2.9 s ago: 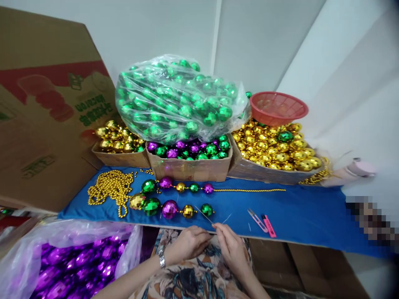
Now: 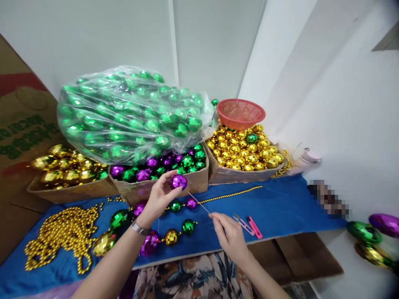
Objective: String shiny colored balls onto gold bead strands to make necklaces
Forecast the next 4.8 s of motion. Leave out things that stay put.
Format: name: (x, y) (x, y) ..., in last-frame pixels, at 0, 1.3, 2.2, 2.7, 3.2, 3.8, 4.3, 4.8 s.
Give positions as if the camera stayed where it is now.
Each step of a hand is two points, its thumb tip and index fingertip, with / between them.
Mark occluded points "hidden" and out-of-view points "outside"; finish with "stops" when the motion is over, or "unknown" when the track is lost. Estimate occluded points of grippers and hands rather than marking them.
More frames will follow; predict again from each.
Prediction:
long metal needle: (199, 203) (192, 221) (197, 220) (198, 224) (198, 228) (190, 215) (193, 214) (200, 215)
shiny purple faceted ball: (180, 182) (172, 202) (176, 210) (186, 214) (191, 220) (199, 221) (207, 222) (203, 221)
left hand: (181, 187)/(177, 172) (161, 199)/(169, 199) (178, 220)/(175, 200) (184, 221)/(180, 201) (191, 232)/(183, 206) (185, 222)/(185, 205) (132, 210)/(133, 209) (198, 211)/(204, 212)
right hand: (217, 221)/(209, 217) (212, 237)/(203, 233) (217, 233)/(211, 226) (212, 233)/(205, 229) (208, 235)/(202, 231) (207, 231)/(204, 238) (211, 232)/(207, 236) (206, 225)/(202, 229)

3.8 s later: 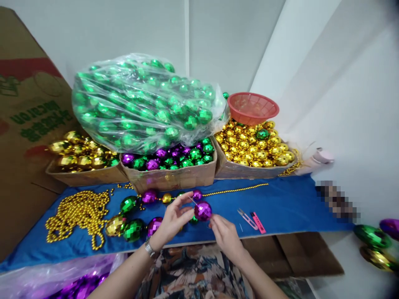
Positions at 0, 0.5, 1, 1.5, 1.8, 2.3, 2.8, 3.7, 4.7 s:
long metal needle: (197, 205) (202, 204) (206, 207) (226, 198) (268, 185) (299, 189) (329, 193) (264, 210) (268, 213)
shiny purple faceted ball: (203, 212) (212, 213) (206, 213) (207, 217) (208, 219) (200, 214) (201, 204) (206, 208) (206, 208)
necklace of colored balls and gold beads: (155, 213) (155, 213) (155, 213) (155, 213) (164, 210) (171, 211) (176, 209) (184, 212) (189, 206)
left hand: (194, 210)/(193, 195) (143, 196)/(143, 195) (205, 202)/(210, 203) (219, 210)/(220, 214) (218, 206)/(218, 210) (220, 203)/(217, 208) (219, 186)/(215, 192) (241, 160)/(238, 157) (238, 195)/(232, 197)
right hand: (214, 221)/(210, 227) (217, 223)/(213, 226) (211, 216)/(207, 220) (227, 199)/(225, 201) (265, 181)/(265, 185) (297, 178)/(297, 184) (338, 186)/(334, 194) (284, 195)/(281, 197) (236, 190)/(234, 190)

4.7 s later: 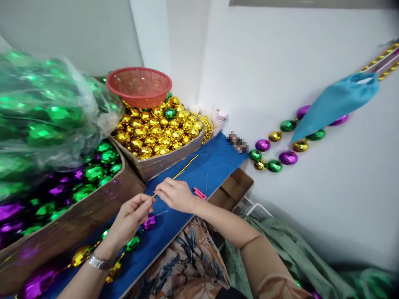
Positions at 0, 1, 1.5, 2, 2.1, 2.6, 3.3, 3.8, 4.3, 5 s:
shiny purple faceted ball: (149, 223) (149, 223) (149, 223) (149, 223) (149, 223) (149, 223) (149, 223) (149, 223) (149, 223) (123, 227)
necklace of colored balls and gold beads: (103, 256) (121, 231) (85, 265) outside outside outside outside outside outside hidden
left hand: (154, 201)/(153, 204) (141, 204)/(141, 205) (114, 206)/(116, 207) (109, 218)/(114, 218) (103, 229)/(110, 228) (70, 247)/(84, 243) (89, 247)/(97, 246) (91, 235)/(97, 238) (98, 200)/(106, 201) (103, 204)/(109, 205)
right hand: (153, 194)/(155, 194) (199, 163)/(200, 159) (195, 156)/(194, 155) (125, 209)/(116, 194) (109, 221)/(109, 215) (103, 228)/(80, 223) (75, 249)/(56, 244) (109, 222)/(115, 221) outside unknown

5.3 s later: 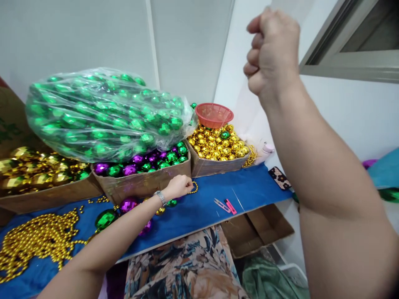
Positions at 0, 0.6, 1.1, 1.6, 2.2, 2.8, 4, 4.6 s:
shiny purple faceted ball: (177, 199) (179, 204) (175, 206) (178, 210) (171, 202) (176, 197) (176, 195) (173, 191)
necklace of colored balls and gold beads: (142, 214) (153, 217) (148, 217) (151, 218) (148, 215) (150, 214) (151, 211) (152, 208)
left hand: (191, 186)/(190, 190) (198, 189)/(194, 196) (188, 191)/(185, 196) (193, 194)/(191, 196) (182, 185)/(183, 183) (183, 187)/(188, 185) (176, 186)/(178, 187) (173, 176)/(173, 181)
right hand: (268, 10)/(255, 29) (174, 148)/(181, 151) (188, 181)/(191, 182) (147, 187)/(148, 187) (186, 194)/(187, 197) (184, 189)/(182, 194) (189, 183)/(190, 189) (200, 175)/(198, 182)

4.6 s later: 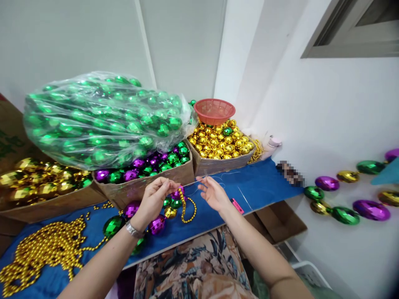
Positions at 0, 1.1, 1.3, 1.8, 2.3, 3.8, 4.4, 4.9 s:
shiny purple faceted ball: (177, 193) (179, 187) (179, 175) (162, 152) (179, 175) (186, 191) (179, 190) (187, 198)
necklace of colored balls and gold beads: (153, 217) (159, 214) (159, 211) (159, 204) (165, 210) (169, 214) (170, 216) (169, 218)
left hand: (172, 182)/(173, 187) (177, 171)/(178, 176) (176, 154)/(175, 161) (139, 114)/(139, 130) (179, 173)/(177, 180) (185, 182)/(181, 190) (179, 179)/(177, 186) (183, 195)/(183, 200)
right hand: (202, 177)/(200, 184) (190, 187)/(192, 190) (190, 170)/(198, 176) (188, 112)/(195, 138) (185, 173)/(199, 175) (188, 177)/(185, 178) (190, 213)/(182, 209) (187, 185)/(186, 187)

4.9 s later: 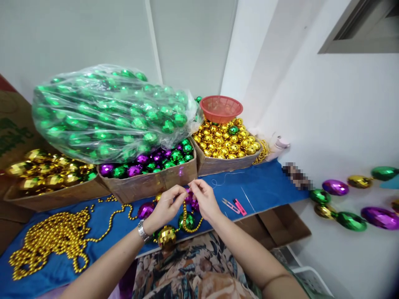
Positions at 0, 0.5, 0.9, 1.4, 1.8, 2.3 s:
shiny purple faceted ball: (190, 197) (186, 196) (185, 195) (182, 195) (181, 196) (185, 193)
left hand: (186, 194)/(186, 199) (178, 190)/(180, 189) (180, 193)/(183, 191) (177, 193)/(181, 198) (177, 198)/(185, 192) (164, 193)/(165, 200)
right hand: (191, 184)/(189, 186) (191, 185)/(190, 189) (187, 184)/(187, 188) (185, 185)/(186, 188) (186, 191)/(188, 196) (197, 183)/(199, 188)

